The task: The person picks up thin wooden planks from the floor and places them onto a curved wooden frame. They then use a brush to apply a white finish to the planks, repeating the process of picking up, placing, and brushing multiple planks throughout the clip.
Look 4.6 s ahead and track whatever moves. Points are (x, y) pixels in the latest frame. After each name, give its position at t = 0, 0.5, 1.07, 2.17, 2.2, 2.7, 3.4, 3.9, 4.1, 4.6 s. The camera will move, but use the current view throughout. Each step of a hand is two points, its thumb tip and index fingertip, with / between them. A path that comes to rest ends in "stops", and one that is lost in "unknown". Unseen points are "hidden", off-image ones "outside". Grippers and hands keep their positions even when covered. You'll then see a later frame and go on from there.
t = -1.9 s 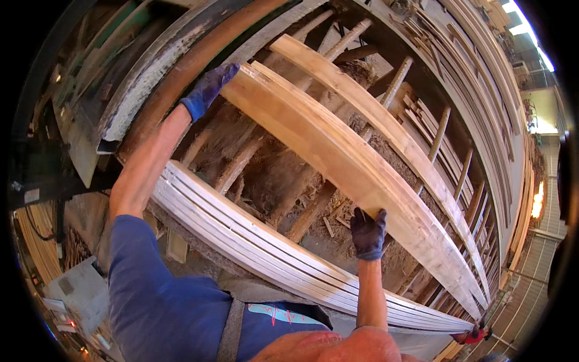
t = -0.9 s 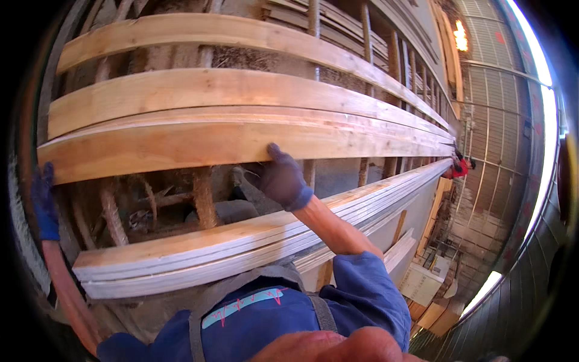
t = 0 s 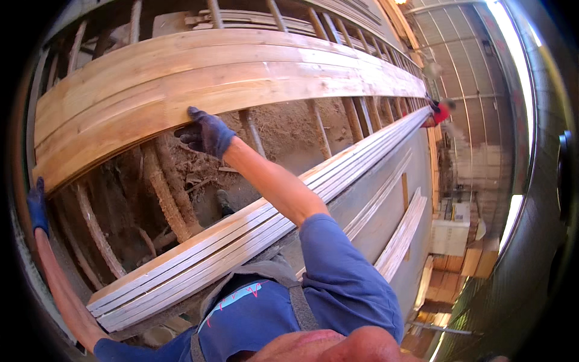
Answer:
bundle of long wooden planks: (213, 86) (242, 79) (242, 79) (242, 79) (242, 79) (242, 79) (242, 79) (242, 79) (242, 79) (181, 99)
long wooden plank: hidden (224, 145) (235, 129) (307, 133) (308, 133) (288, 152) (268, 148) (208, 135) (129, 85) outside
left hand: (40, 182)/(39, 178) (53, 233)/(53, 227) (81, 214)/(71, 195) (70, 240)/(62, 228) (70, 242)/(62, 230) (52, 257)/(54, 260) (50, 237)/(49, 228) (31, 204)/(34, 197) unknown
right hand: (192, 110)/(185, 121) (205, 154)/(198, 163) (197, 147)/(192, 156) (287, 138)/(295, 117) (288, 136)/(297, 117) (265, 144)/(273, 136) (262, 131)/(278, 129) (190, 112)/(207, 103) (172, 56)/(187, 52) (210, 125)/(211, 113)

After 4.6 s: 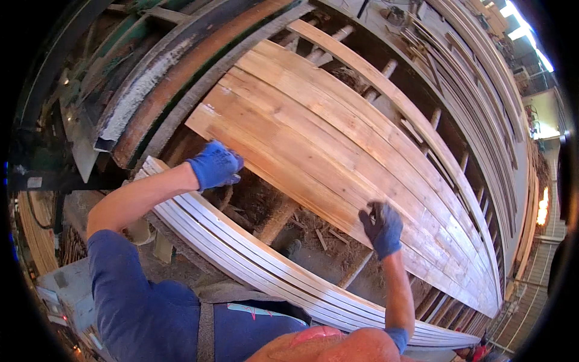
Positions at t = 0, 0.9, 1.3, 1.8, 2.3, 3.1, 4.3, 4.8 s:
bundle of long wooden planks: (357, 167) (416, 168) (418, 167) (411, 155) (397, 122) (378, 133) stops
bundle of white-edged wooden planks: (267, 261) (267, 261) (267, 261) (267, 261) (267, 261) (267, 261) (300, 219) (295, 189)
long wooden plank: (385, 122) (445, 144) (448, 148) (438, 129) (424, 106) (400, 108) hidden hidden
left hand: (237, 178)/(232, 166) (285, 86)/(282, 77) (280, 89)/(277, 87) (176, 111)/(183, 104) (130, 152)/(133, 146) (124, 152)/(134, 147) (176, 94)/(193, 98) (183, 94)/(197, 93)
right hand: (363, 213)/(372, 207) (358, 150)/(365, 151) (355, 146)/(361, 146) (354, 139)/(357, 136) (362, 149)/(370, 151) (365, 212)/(366, 209) (316, 263)/(308, 264) (340, 246)/(333, 241)

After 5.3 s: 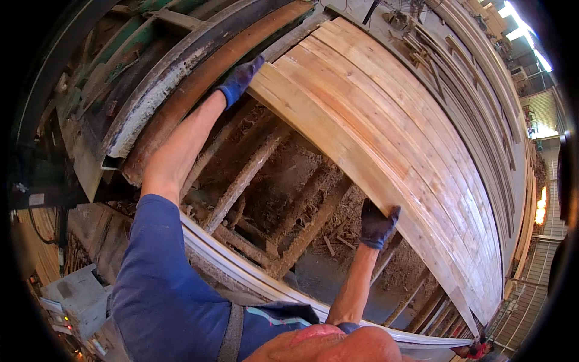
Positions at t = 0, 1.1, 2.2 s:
bundle of white-edged wooden planks: (362, 167) (349, 190) (320, 208)
long pale wooden plank: hidden (340, 206) (350, 161)
left hand: (265, 70)/(257, 58) (236, 114)/(223, 109) (240, 74)/(223, 61)
right hand: (400, 209)/(393, 196) (373, 232)/(360, 231) (437, 268)/(429, 281)

